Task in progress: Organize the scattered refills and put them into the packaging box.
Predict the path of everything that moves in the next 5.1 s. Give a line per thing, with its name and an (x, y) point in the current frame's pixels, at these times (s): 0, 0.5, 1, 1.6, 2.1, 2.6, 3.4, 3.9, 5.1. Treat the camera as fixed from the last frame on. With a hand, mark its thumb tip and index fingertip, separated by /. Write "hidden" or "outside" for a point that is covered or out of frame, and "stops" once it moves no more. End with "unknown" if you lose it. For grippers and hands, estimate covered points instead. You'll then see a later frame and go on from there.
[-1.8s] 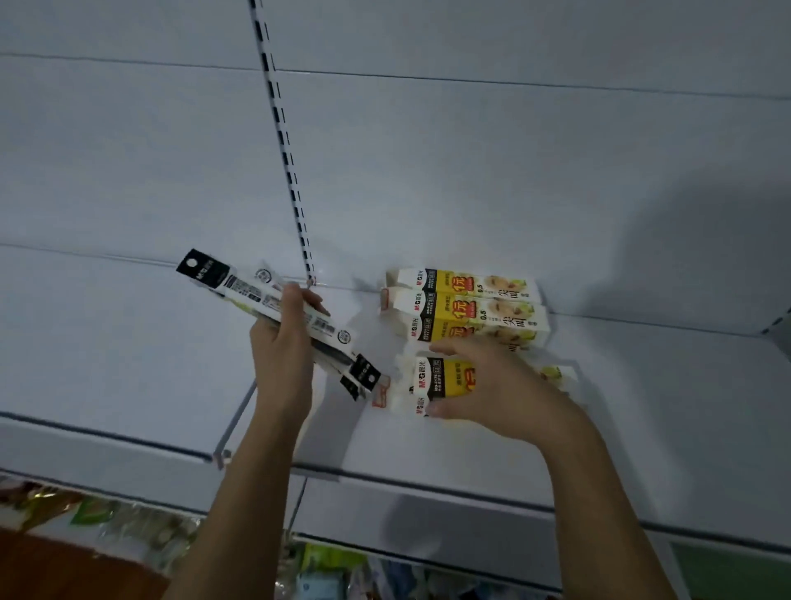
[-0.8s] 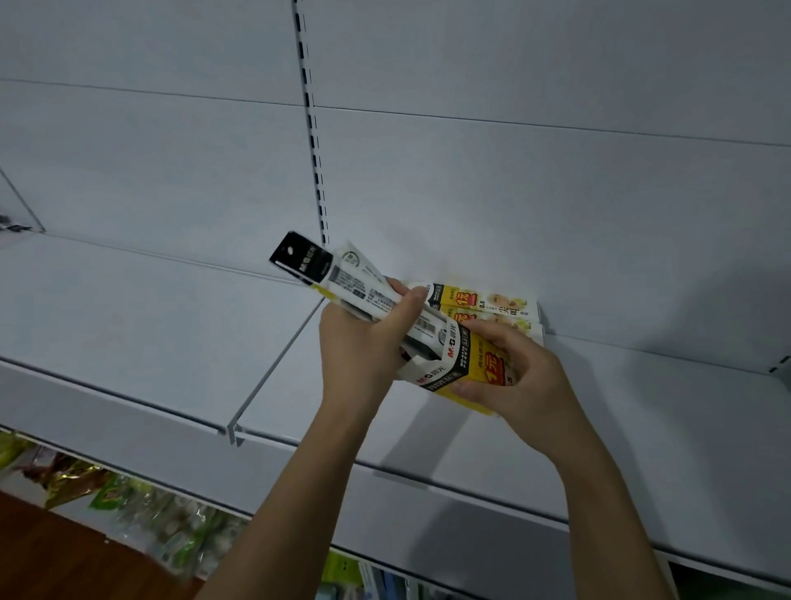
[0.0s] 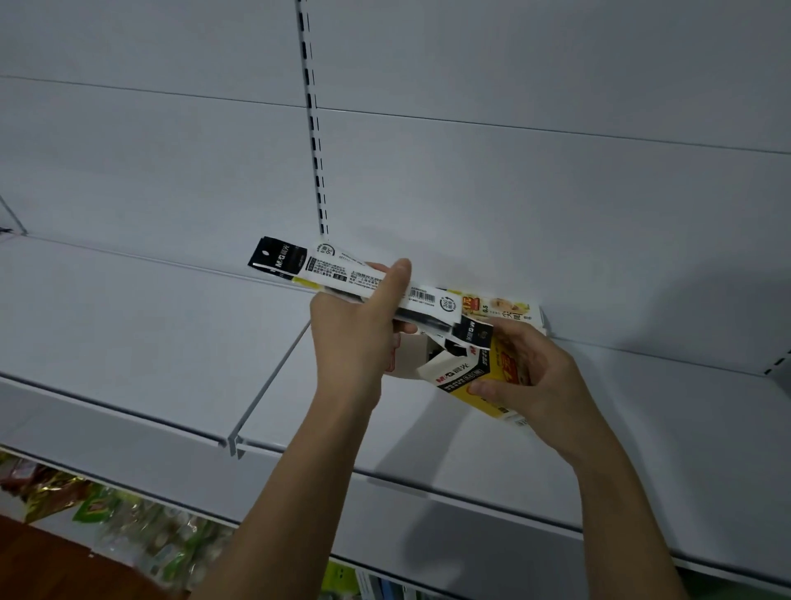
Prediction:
yellow and white refill box: (492, 370) (486, 371) (475, 373) (473, 374) (478, 386) (488, 399) (497, 392) (497, 392) hidden
bunch of packaged pen refills: (371, 289) (364, 296) (391, 320) (393, 341) hidden hidden hidden hidden hidden
left hand: (405, 261)/(401, 276) (401, 277)/(402, 289) (440, 318)/(430, 318) (408, 340)/(380, 305) (411, 357)/(400, 350) (414, 375)/(407, 376) (313, 376)/(317, 370) (7, 515)/(11, 495) outside
right hand: (473, 396)/(477, 326) (464, 399)/(469, 333) (439, 395)/(446, 336) (433, 390)/(439, 336) (426, 403)/(429, 346) (435, 414)/(434, 358) (370, 377)/(353, 361) (35, 523)/(38, 520) outside

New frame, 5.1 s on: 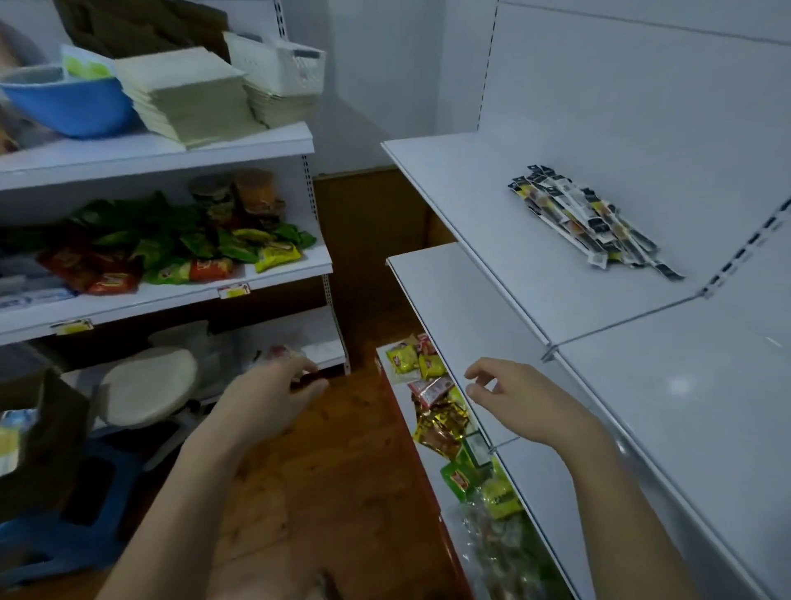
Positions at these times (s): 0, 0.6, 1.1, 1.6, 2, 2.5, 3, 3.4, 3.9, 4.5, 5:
bunch of packaged pen refills: hidden hidden hidden hidden (517, 204) (514, 216) (505, 208) (512, 176) (499, 189) (500, 192) (491, 200)
left hand: (329, 380)/(321, 366) (360, 231)/(365, 225) (459, 165)/(468, 167) (523, 202)/(540, 200) (511, 199)/(530, 203) (506, 212)/(520, 209) (511, 209)/(526, 204) (510, 182)/(511, 176) (501, 191)/(499, 186) (498, 190)/(515, 179) (495, 194)/(510, 196)
right hand: (466, 382)/(462, 377) (414, 253)/(412, 251) (489, 182)/(485, 186) (543, 216)/(549, 215) (527, 201)/(540, 213) (544, 216)/(555, 208) (517, 202)/(524, 204) (548, 217)/(567, 211) (548, 207)/(555, 210) (537, 211)/(545, 204) (506, 217)/(514, 199)

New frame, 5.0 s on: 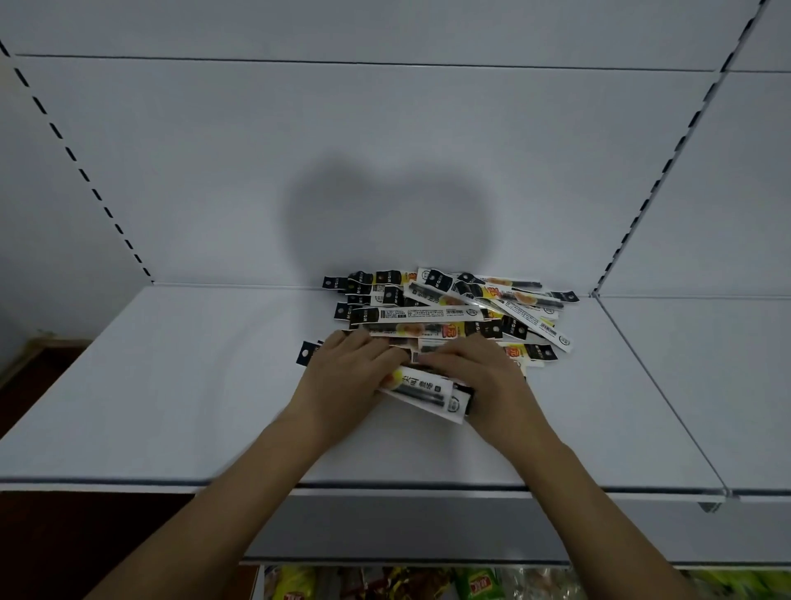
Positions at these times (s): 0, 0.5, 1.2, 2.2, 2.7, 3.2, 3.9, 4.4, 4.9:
bunch of packaged pen refills: (386, 379) (373, 369) (378, 356) (377, 358) (384, 334) outside outside outside outside
left hand: (387, 368)/(400, 352) (378, 379)/(378, 355) (377, 346)/(376, 345) (375, 361)/(385, 342) (403, 340)/(405, 356) outside outside outside outside
right hand: (434, 383)/(424, 355) (476, 350)/(468, 340) (471, 358)/(454, 310) (441, 374)/(430, 372) (473, 399)/(463, 386) outside outside outside outside

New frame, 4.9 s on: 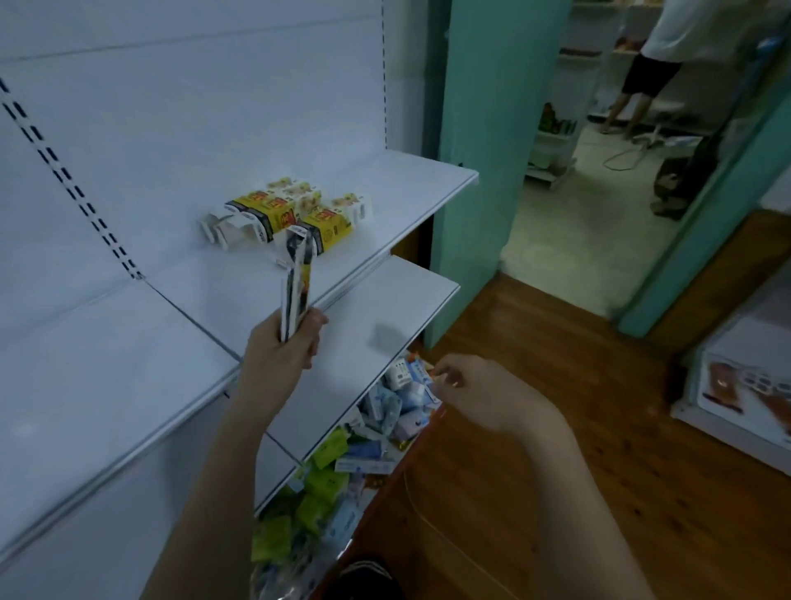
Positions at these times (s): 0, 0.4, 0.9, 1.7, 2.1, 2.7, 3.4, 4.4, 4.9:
yellow and white refill box: (277, 212) (277, 212) (277, 212) (285, 211) (284, 186) (286, 186) (287, 191) (295, 212) (300, 208)
bunch of packaged pen refills: (294, 301) (220, 202) (183, 235) (187, 219) (179, 157) (232, 166) hidden hidden hidden
left hand: (313, 312)/(323, 325) (245, 204)/(250, 203) (177, 215)/(214, 234) (166, 202)/(177, 204) (186, 147)/(185, 143) (239, 156)/(216, 158) (259, 172)/(275, 199) (259, 214)/(259, 217) (258, 206)/(237, 211)
right hand: (431, 379)/(430, 374) (369, 247)/(368, 250) (273, 190)/(263, 191) (271, 214)/(247, 193) (282, 182)/(263, 152) (282, 181)/(260, 153) (283, 194)/(253, 169) (289, 199)/(276, 196) (276, 182)/(262, 190)

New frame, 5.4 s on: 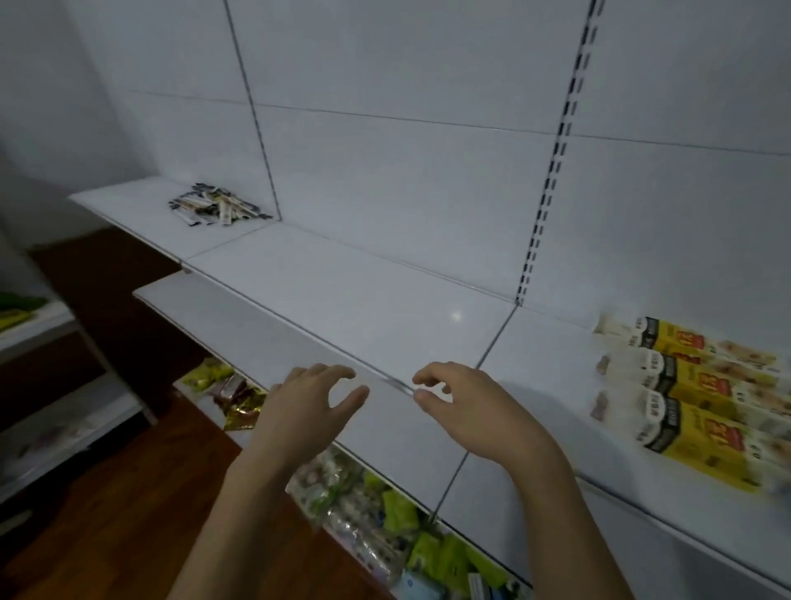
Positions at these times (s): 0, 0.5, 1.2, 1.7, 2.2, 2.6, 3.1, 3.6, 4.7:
left hand: (367, 386)/(357, 371) (129, 426)/(126, 424) (41, 341)/(38, 339) (43, 297)/(51, 294) (73, 204)/(80, 204) (167, 205)/(175, 208) (176, 210)/(178, 210) (163, 215)/(178, 217) (163, 210)/(163, 203)
right hand: (414, 386)/(410, 378) (242, 379)/(245, 382) (116, 295)/(124, 298) (84, 270)/(92, 274) (88, 212)/(95, 217) (171, 195)/(166, 196) (193, 222)/(200, 222) (194, 227)/(206, 222) (188, 208)/(189, 205)

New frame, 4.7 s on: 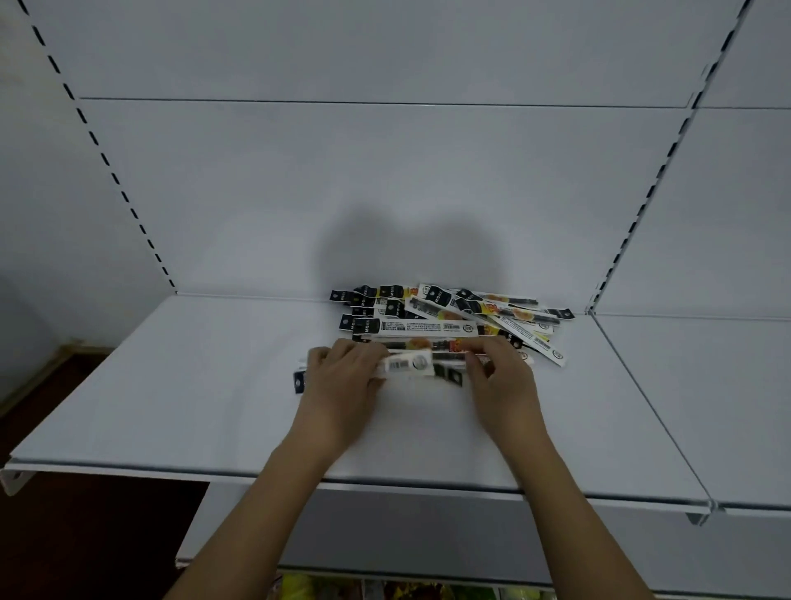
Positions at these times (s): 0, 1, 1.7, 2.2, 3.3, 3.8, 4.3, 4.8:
bunch of packaged pen refills: (378, 370) (355, 366) (380, 389) (371, 370) (417, 339) (373, 343) (398, 351) (776, 566)
left hand: (379, 375)/(381, 363) (381, 368)/(361, 353) (420, 408)/(414, 372) (380, 375)/(368, 361) (431, 348)/(424, 331) (398, 353)/(409, 336) (414, 377)/(412, 374) outside
right hand: (470, 353)/(458, 343) (454, 384)/(441, 372) (456, 395)/(445, 374) (458, 369)/(449, 338) (448, 316)/(431, 281) (380, 336)/(368, 301) (492, 424)/(481, 420) outside

